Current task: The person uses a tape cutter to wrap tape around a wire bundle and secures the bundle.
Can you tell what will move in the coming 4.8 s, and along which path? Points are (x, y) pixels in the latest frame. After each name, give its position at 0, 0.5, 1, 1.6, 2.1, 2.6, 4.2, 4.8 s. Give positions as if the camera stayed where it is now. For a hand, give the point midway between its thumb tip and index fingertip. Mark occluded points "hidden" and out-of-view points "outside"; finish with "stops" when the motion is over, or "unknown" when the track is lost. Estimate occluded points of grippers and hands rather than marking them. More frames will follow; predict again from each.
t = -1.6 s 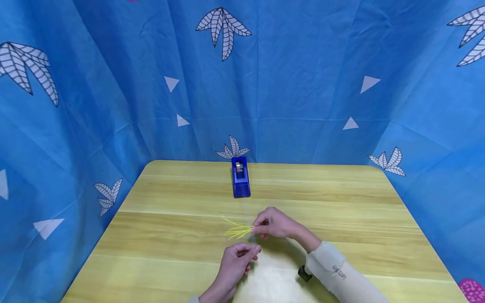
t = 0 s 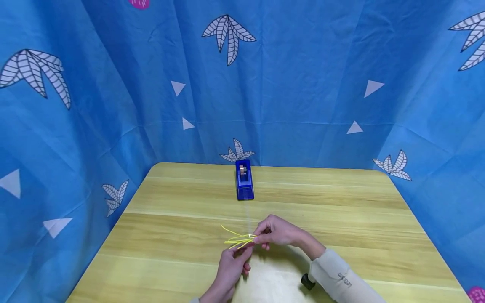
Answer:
left hand: (255, 245) (256, 245) (259, 243) (255, 235) (254, 231) (254, 230) (239, 224) (252, 239)

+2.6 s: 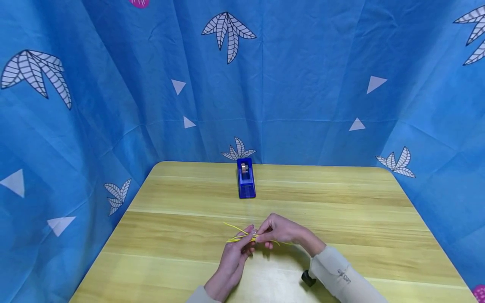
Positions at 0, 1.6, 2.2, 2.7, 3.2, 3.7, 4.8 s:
left hand: (255, 228) (240, 223) (253, 238) stops

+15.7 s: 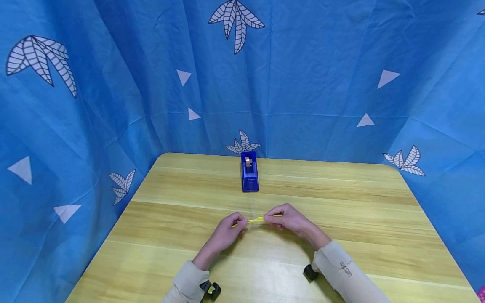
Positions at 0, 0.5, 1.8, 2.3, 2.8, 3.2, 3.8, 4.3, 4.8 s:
left hand: (249, 222) (248, 221) (248, 214) (246, 217) (246, 215) stops
right hand: (265, 218) (265, 216) (267, 212) (267, 212) (266, 209) (267, 212) (267, 212) (265, 208) (266, 213)

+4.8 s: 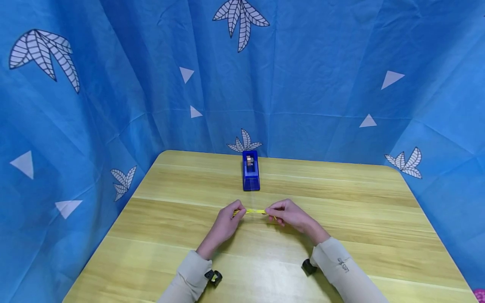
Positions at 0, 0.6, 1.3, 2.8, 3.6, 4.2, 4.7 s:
right hand: (267, 213) (267, 210) (267, 208) (265, 201) (266, 202) (268, 200) (269, 190)

